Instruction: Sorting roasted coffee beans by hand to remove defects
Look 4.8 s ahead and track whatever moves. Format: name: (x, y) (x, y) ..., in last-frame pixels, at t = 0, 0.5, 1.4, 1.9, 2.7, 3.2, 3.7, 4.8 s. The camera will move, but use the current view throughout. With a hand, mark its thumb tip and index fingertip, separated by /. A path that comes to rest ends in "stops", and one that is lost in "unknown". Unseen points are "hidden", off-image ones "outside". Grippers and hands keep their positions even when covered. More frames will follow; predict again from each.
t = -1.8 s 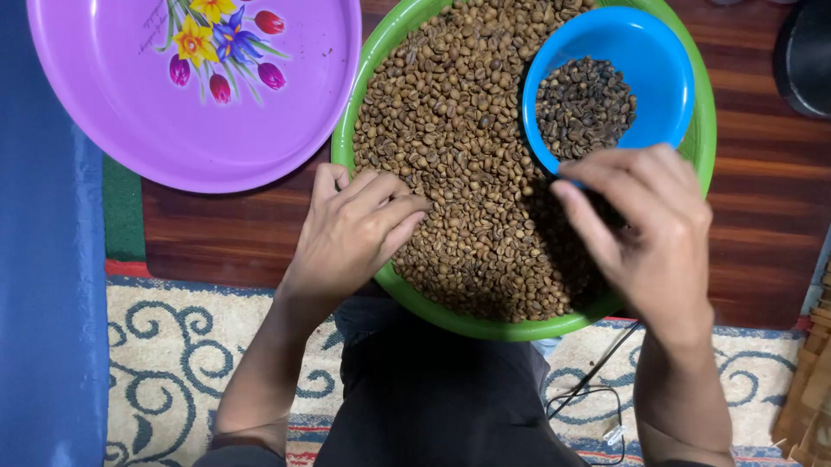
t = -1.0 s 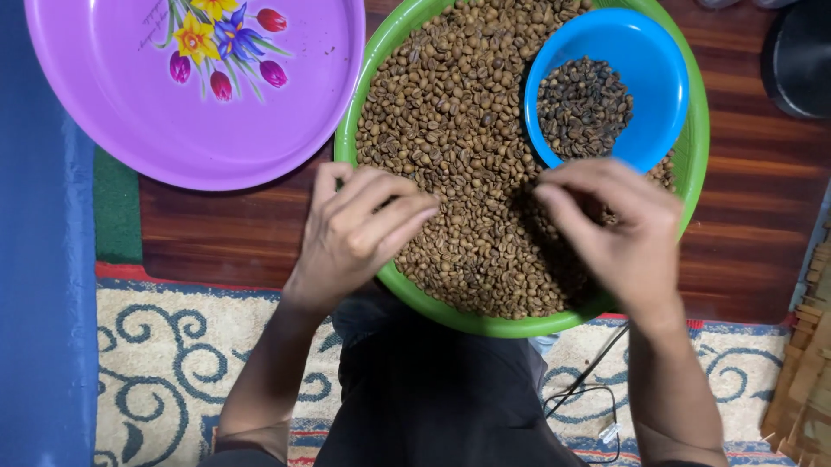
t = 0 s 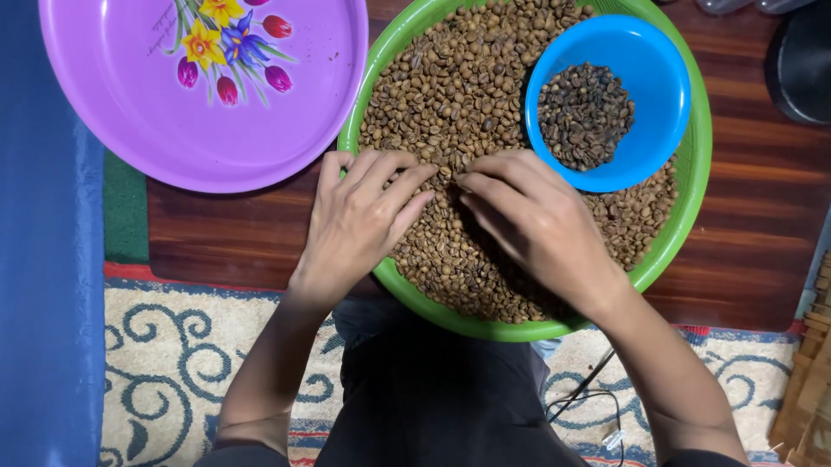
left hand: (434, 191)/(433, 168) (435, 208)/(434, 201) (475, 250)/(462, 209) (439, 267)/(434, 249) (436, 199)/(427, 171) (428, 171)/(417, 157) (429, 167)/(429, 155) (475, 226)/(483, 206)
right hand: (459, 207)/(460, 179) (450, 217)/(451, 198) (459, 192)/(446, 144) (438, 237)/(430, 196) (495, 267)/(478, 235) (501, 272)/(484, 237) (501, 270)/(483, 241) (492, 229)/(496, 232)

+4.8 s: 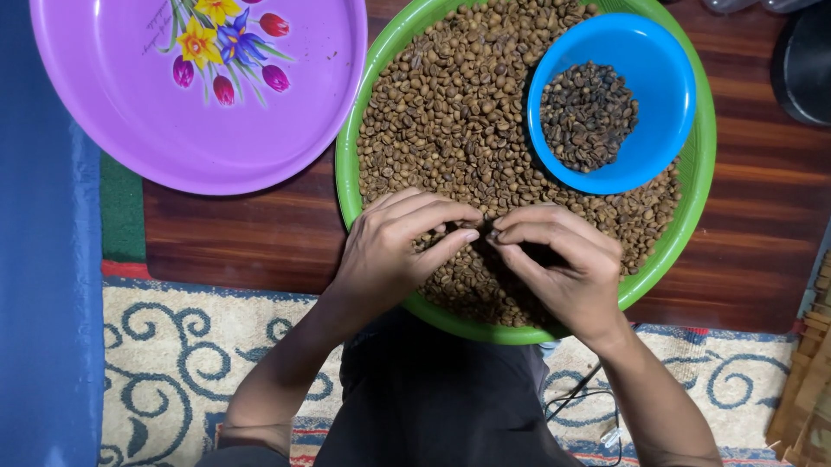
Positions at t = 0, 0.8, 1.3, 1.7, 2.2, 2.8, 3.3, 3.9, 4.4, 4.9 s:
left hand: (475, 232)/(483, 212) (471, 225)/(471, 230) (496, 190)/(492, 171) (501, 170)/(500, 160) (511, 212)/(512, 202) (494, 226)/(490, 213) (478, 204)/(483, 180) (488, 188)/(486, 177) (494, 204)/(501, 193) (428, 164)/(430, 140)
right hand: (492, 235)/(496, 239) (589, 139)/(588, 116) (584, 163)/(583, 134) (583, 170)/(590, 145) (531, 212)/(535, 196) (512, 231)/(513, 213) (589, 169)/(595, 163) (591, 159)/(598, 145) (504, 218)/(511, 199) (565, 160)/(568, 149)

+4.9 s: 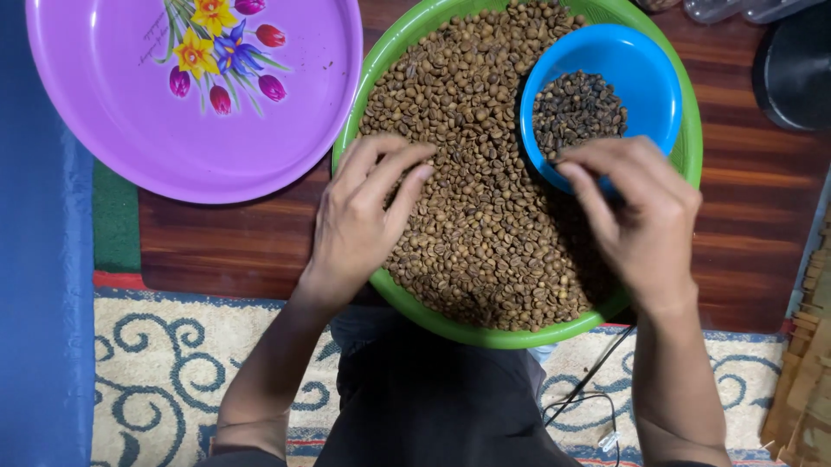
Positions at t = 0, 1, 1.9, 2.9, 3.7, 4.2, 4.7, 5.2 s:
left hand: (427, 171)/(429, 148) (512, 248)/(488, 188) (375, 190)/(358, 180) (379, 197)/(363, 179) (408, 147)/(391, 132) (415, 144)/(404, 105) (382, 180)/(416, 142) (441, 224)/(464, 201)
right hand: (561, 166)/(564, 155) (502, 179)/(504, 157) (399, 130)/(398, 112) (411, 135)/(410, 110) (488, 200)/(487, 156) (520, 257)/(511, 224) (548, 286)/(540, 257) (538, 290)/(532, 258)

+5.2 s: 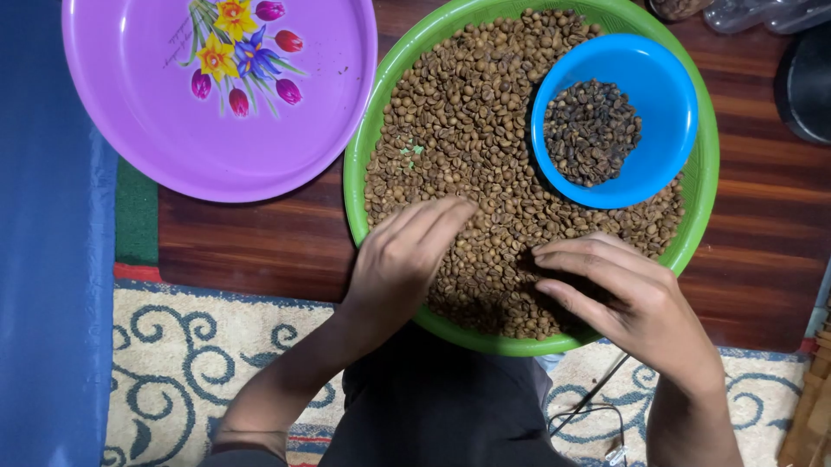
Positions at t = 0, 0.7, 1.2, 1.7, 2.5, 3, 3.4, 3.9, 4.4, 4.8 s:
handful of roasted coffee beans: hidden hidden hidden hidden (452, 161) (472, 183) (477, 209) (475, 215) (478, 209) (469, 204)
left hand: (447, 227)/(472, 206) (481, 230)/(504, 203) (468, 225)/(501, 211) (443, 180)/(434, 144) (459, 154)/(476, 138) (474, 178)/(497, 152) (470, 181)/(513, 169) (469, 183)/(513, 168) (460, 173)/(506, 165) (448, 171)/(495, 158)
right hand: (543, 297)/(537, 265) (533, 278)/(531, 249) (540, 269)/(541, 241) (532, 276)/(530, 250) (529, 282)/(527, 254) (527, 280)/(526, 252) (526, 270)/(526, 242) (492, 219)/(496, 202) (515, 227)/(515, 204) (521, 232)/(527, 215)

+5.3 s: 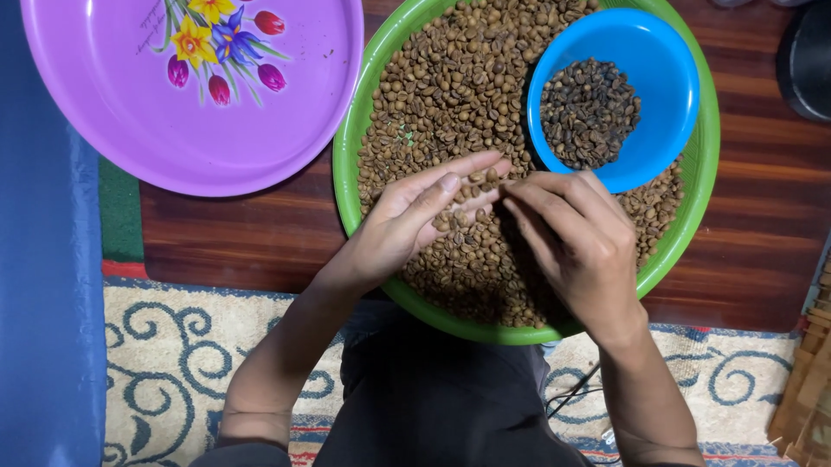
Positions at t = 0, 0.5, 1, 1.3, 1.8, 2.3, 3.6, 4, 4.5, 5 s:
left hand: (455, 181)/(495, 156) (475, 204)/(504, 170) (426, 131)/(434, 94) (469, 135)/(440, 64) (434, 151)/(452, 115) (492, 168)/(483, 150) (478, 166)/(521, 158) (478, 166)/(522, 153) (469, 164)/(514, 145) (445, 152)/(505, 138)
right hand: (507, 205)/(510, 184) (499, 231)/(509, 203) (501, 232)/(506, 214) (507, 239)/(513, 218) (519, 246)/(524, 222) (518, 250)/(523, 223) (531, 240)/(540, 218) (508, 203)/(518, 186) (500, 193)/(507, 181) (524, 194)/(528, 192)

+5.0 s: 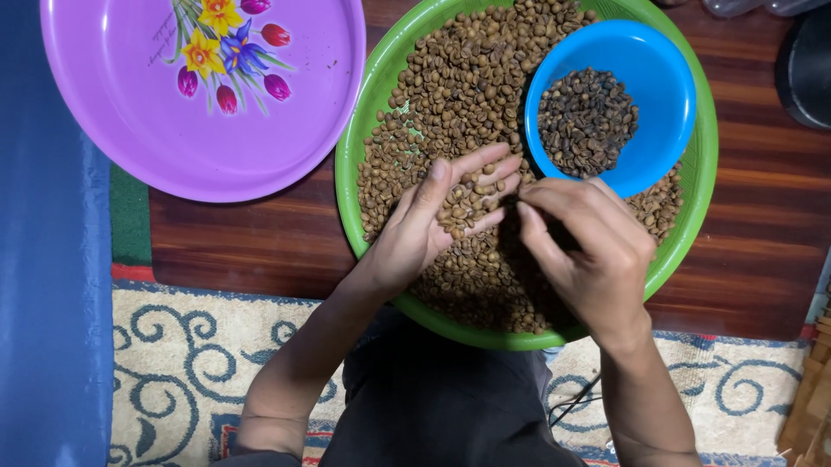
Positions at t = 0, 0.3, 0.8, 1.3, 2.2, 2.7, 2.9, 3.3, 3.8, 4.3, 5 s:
handful of roasted coffee beans: (467, 201) (458, 199) (466, 190) (456, 182) hidden hidden hidden hidden hidden hidden hidden
left hand: (442, 161)/(502, 147) (434, 161)/(491, 139) (445, 165)/(482, 121) (475, 188)/(503, 140) (431, 191)/(442, 157) (412, 175)/(413, 176) (405, 150)/(421, 120) (451, 156)/(455, 131) (439, 151)/(435, 128) (437, 148)/(430, 123) (434, 127)/(426, 108)
right hand: (520, 202)/(525, 200) (560, 194)/(561, 197) (582, 171)/(593, 167) (583, 166)/(580, 142) (475, 208)/(465, 173) (481, 237)/(467, 205) (477, 228)/(472, 197) (501, 196)/(492, 162) (456, 101)/(454, 80) (447, 108)/(457, 104) (446, 120)/(444, 102)

